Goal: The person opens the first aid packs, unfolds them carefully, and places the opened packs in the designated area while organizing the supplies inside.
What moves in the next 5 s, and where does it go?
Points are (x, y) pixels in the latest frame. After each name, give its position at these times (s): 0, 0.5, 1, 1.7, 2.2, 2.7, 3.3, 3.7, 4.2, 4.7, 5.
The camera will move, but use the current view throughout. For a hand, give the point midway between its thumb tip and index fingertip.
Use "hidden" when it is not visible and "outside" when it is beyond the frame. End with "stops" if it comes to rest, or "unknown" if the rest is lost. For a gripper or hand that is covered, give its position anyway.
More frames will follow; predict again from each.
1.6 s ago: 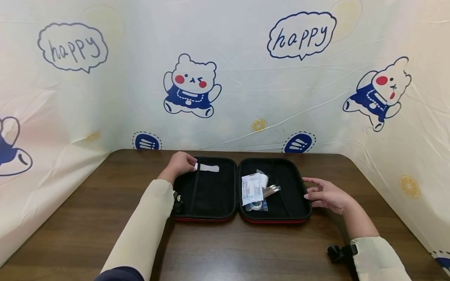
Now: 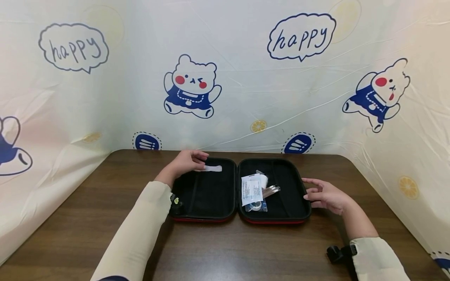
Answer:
flat white printed packet: (252, 189) (252, 189) (252, 189) (252, 189) (252, 190) (252, 189) (253, 187) (247, 178) (234, 172) (222, 168) (214, 168)
left hand: (200, 162) (213, 163) (227, 164) (242, 172) (245, 177) (245, 179) (240, 172) (232, 165) (218, 161) (205, 159) (196, 158)

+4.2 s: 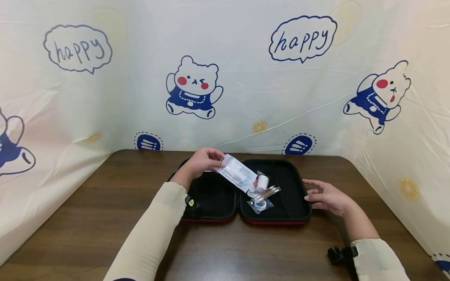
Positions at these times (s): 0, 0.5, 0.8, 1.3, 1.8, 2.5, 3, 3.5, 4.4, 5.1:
flat white printed packet: (236, 173) (223, 169) (215, 168) (201, 166) (188, 169) (174, 175) (178, 174) (179, 174) (183, 174) (193, 176)
left hand: (220, 162) (206, 159) (198, 158) (183, 159) (169, 164) (155, 171) (159, 169) (160, 170) (166, 169) (175, 171)

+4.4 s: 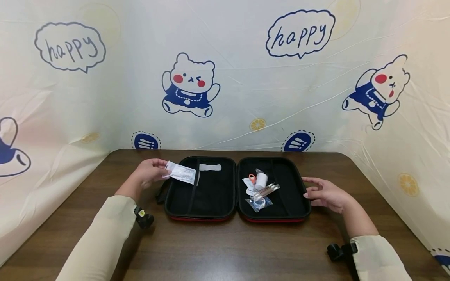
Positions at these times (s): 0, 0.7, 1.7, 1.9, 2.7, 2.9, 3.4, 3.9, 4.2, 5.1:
flat white printed packet: (181, 173) (191, 176) (200, 180) (202, 180) (202, 176) (203, 175) (210, 179) (203, 177) (205, 179) (213, 178)
left hand: (163, 168) (173, 170) (184, 175) (186, 175) (183, 174) (184, 175) (190, 177) (179, 175) (182, 177) (191, 176)

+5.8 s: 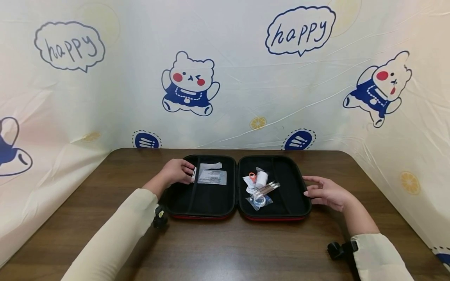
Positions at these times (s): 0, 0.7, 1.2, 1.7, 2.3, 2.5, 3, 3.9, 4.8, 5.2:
clear pack of brown swabs: (265, 190) (265, 190) (265, 190) (265, 190) (265, 190) (265, 190) (265, 190) (261, 186) (247, 191) (247, 194)
left hand: (187, 174) (190, 170) (203, 170) (223, 175) (247, 187) (251, 188) (256, 195) (246, 184) (232, 186) (230, 189)

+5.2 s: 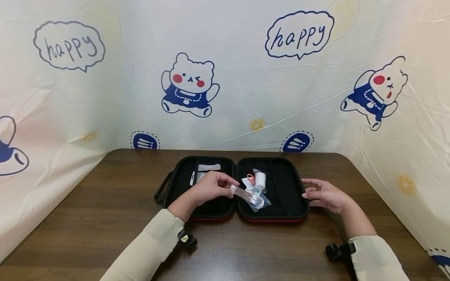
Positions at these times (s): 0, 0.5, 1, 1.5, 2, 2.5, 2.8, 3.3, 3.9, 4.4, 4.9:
clear pack of brown swabs: (245, 195) (229, 184) (205, 180) (188, 180) (174, 181) (177, 189) (180, 189) (178, 189) (192, 191) (200, 194) (209, 193)
left hand: (229, 190) (214, 180) (189, 177) (172, 178) (156, 181) (159, 187) (162, 187) (161, 188) (177, 189) (182, 192) (185, 191)

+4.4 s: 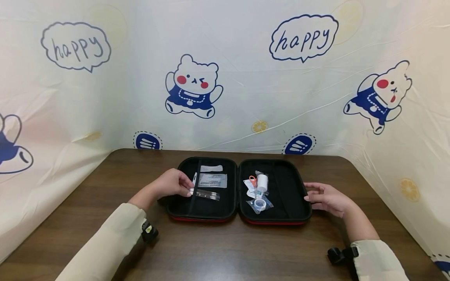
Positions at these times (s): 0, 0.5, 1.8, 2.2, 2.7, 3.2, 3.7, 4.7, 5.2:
clear pack of brown swabs: (204, 194) (213, 194) (218, 195) stops
left hand: (184, 192) (187, 191) (198, 183) (210, 182) (224, 181) (240, 175) (253, 172) (255, 177) (251, 177)

